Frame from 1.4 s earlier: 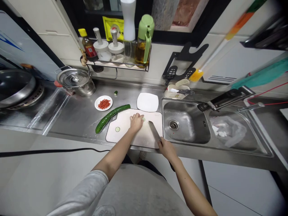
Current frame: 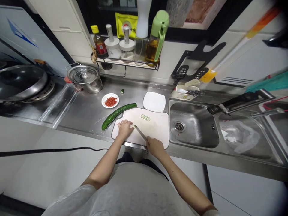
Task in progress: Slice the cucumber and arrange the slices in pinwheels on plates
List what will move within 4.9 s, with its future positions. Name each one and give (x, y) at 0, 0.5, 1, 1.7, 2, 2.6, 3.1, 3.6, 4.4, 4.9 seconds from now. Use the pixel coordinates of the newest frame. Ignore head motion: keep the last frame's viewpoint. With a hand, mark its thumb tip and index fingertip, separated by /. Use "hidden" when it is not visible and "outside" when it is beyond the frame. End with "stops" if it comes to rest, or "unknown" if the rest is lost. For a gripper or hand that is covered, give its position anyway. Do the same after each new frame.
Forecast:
kitchen knife with black handle: (144, 137) (143, 137) (143, 136) (145, 139) (147, 141) (148, 141) (150, 140) (162, 138) (155, 138) (146, 137)
cucumber slice: (135, 127) (134, 127) (134, 127) (135, 126) (135, 126) (124, 127) (123, 127) (123, 127) (123, 127) hidden
cucumber slice: (148, 119) (148, 119) (148, 119) (148, 119) (148, 119) (148, 119) (148, 119) (149, 119) (139, 125) (136, 126)
left hand: (133, 127)/(132, 124) (133, 127)/(133, 124) (134, 127)/(133, 124) (133, 126)/(133, 125) (133, 126)/(134, 126) (122, 127)/(123, 126) (124, 125)/(124, 125) (148, 119)/(150, 116) (138, 124)/(139, 124) (133, 125)/(134, 124)
right hand: (149, 141)/(148, 140) (147, 141)/(146, 140) (148, 141)/(146, 139) (152, 147)/(149, 145) (153, 148)/(151, 147) (155, 148)/(152, 146) (156, 146)/(154, 146) (165, 144)/(165, 144) (160, 145)/(159, 145) (151, 142)/(150, 141)

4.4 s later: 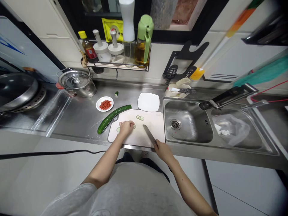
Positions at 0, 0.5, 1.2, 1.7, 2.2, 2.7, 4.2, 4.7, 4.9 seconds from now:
kitchen knife with black handle: (151, 137) (142, 137) (140, 137) (140, 137) (139, 136) (140, 137) (144, 141) (156, 136) (158, 138)
cucumber slice: (134, 127) (131, 127) (131, 127) (131, 127) (131, 127) (132, 127) (119, 129) stops
left hand: (133, 125)/(134, 125) (128, 127)/(130, 126) (128, 127)/(130, 126) (128, 127)/(131, 126) (128, 127)/(131, 125) (129, 127)/(131, 125) (117, 128)/(118, 128) (142, 119)/(142, 116) (142, 119)/(144, 118)
right hand: (156, 144)/(155, 144) (146, 142)/(146, 141) (145, 142)/(144, 140) (145, 142)/(143, 139) (145, 141)/(143, 139) (146, 142)/(144, 140) (150, 148)/(148, 146) (158, 142)/(159, 141) (161, 144)/(161, 143)

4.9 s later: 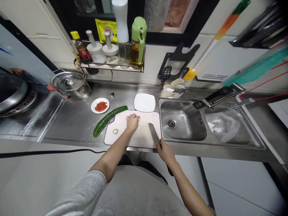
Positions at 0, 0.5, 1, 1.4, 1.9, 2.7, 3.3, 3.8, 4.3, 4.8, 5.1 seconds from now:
kitchen knife with black handle: (155, 137) (147, 138) (137, 139) (136, 139) (136, 138) (137, 139) (141, 144) (141, 143) (148, 135) (153, 136) (150, 136)
cucumber slice: (139, 119) (129, 129) (127, 129) (126, 130) (126, 129) (127, 129) (127, 129) (116, 131) stops
cucumber slice: (136, 118) (136, 118) (136, 118) (136, 118) (136, 118) (136, 118) (136, 118) (136, 118) (136, 118) (136, 118) (133, 125)
left hand: (139, 119)/(140, 118) (128, 127)/(129, 127) (127, 130)/(126, 127) (127, 131)/(127, 128) (127, 130)/(127, 128) (127, 130)/(127, 128) (126, 129)/(127, 129) (112, 130)/(114, 128) (125, 124)/(125, 121) (136, 119)/(138, 118) (131, 123)/(132, 123)
right hand: (158, 143)/(158, 142) (151, 143)/(151, 142) (141, 143)/(141, 143) (140, 143)/(140, 142) (141, 143)/(140, 141) (144, 145)/(141, 143) (149, 151)/(146, 147) (148, 149)/(146, 146) (151, 140)/(152, 140) (156, 141)/(156, 140) (153, 140)/(153, 140)

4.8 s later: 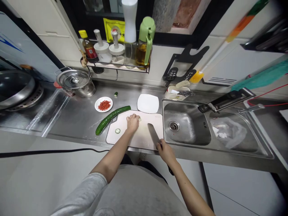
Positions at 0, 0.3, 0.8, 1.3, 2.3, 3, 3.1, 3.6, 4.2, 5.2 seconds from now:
kitchen knife with black handle: (155, 138) (153, 138) (139, 138) (137, 138) (139, 139) (142, 141) (142, 141) (150, 137) (152, 137) (148, 137)
cucumber slice: (139, 119) (135, 125) (128, 128) (128, 128) (129, 128) (118, 130) stops
cucumber slice: (137, 118) (137, 118) (137, 118) (137, 118) (137, 118) (137, 118) (137, 118) (136, 115) (136, 116) (132, 130)
left hand: (139, 120)/(140, 119) (133, 124)/(135, 123) (128, 128)/(128, 126) (128, 129)/(128, 126) (128, 128)/(128, 127) (117, 130)/(117, 129) (117, 129)/(118, 128) (138, 117)/(138, 115) (137, 118)/(138, 116) (129, 129)/(132, 128)
right hand: (158, 143)/(159, 142) (155, 143)/(155, 142) (143, 143)/(144, 142) (141, 142)/(141, 141) (148, 146)/(144, 143) (148, 147)/(146, 145) (148, 147)/(146, 145) (153, 142)/(152, 141) (156, 142)/(155, 142) (151, 140)/(152, 141)

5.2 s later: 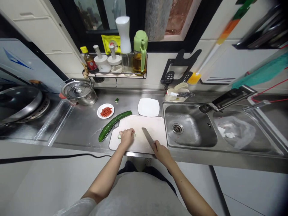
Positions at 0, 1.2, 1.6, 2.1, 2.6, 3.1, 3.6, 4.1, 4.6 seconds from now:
kitchen knife with black handle: (150, 141) (140, 145) (139, 145) (142, 149) (166, 143) (165, 139) (164, 135) (166, 137) (166, 137)
left hand: (131, 134)/(134, 133) (131, 136)/(132, 134) (132, 135)/(132, 133) (132, 135)/(132, 134) (133, 135)/(133, 134) (133, 135)/(133, 134) (138, 140)/(138, 137) (136, 139)/(136, 136) (133, 139)/(134, 136)
right hand: (154, 144)/(154, 145) (147, 149)/(146, 147) (149, 150)/(145, 147) (154, 154)/(150, 151) (164, 141)/(164, 143) (163, 137)/(165, 137) (163, 136)/(166, 136) (164, 117)/(166, 115) (158, 109)/(159, 111)

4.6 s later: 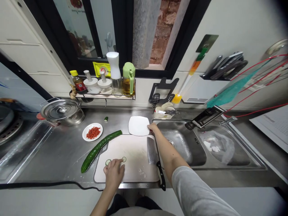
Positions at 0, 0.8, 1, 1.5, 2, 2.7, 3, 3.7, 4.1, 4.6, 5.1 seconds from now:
square white plate: (139, 126) (144, 133) (146, 145) (143, 159) (132, 162) (130, 160) stops
cucumber slice: (124, 159) (123, 159) (123, 159) (121, 157) (113, 158) (114, 159) (115, 158) (117, 158) (123, 158) (127, 157) (127, 157)
left hand: (122, 164)/(123, 161) (123, 159)/(122, 156) (123, 159)/(122, 157) (121, 157)/(121, 157) (113, 157)/(113, 156) (113, 158)/(114, 156) (114, 158)/(115, 157) (118, 157)/(118, 156) (123, 157)/(122, 154) (125, 153)/(125, 157) (127, 154)/(126, 154)
right hand: (148, 127)/(148, 129) (152, 131)/(156, 136) (157, 142)/(159, 148) (152, 156)/(156, 161) (143, 157)/(148, 162) (142, 157)/(144, 162) (141, 156)/(142, 161) (142, 157)/(145, 155) (140, 154)/(141, 153) (130, 155)/(129, 156) (130, 156)/(129, 157)

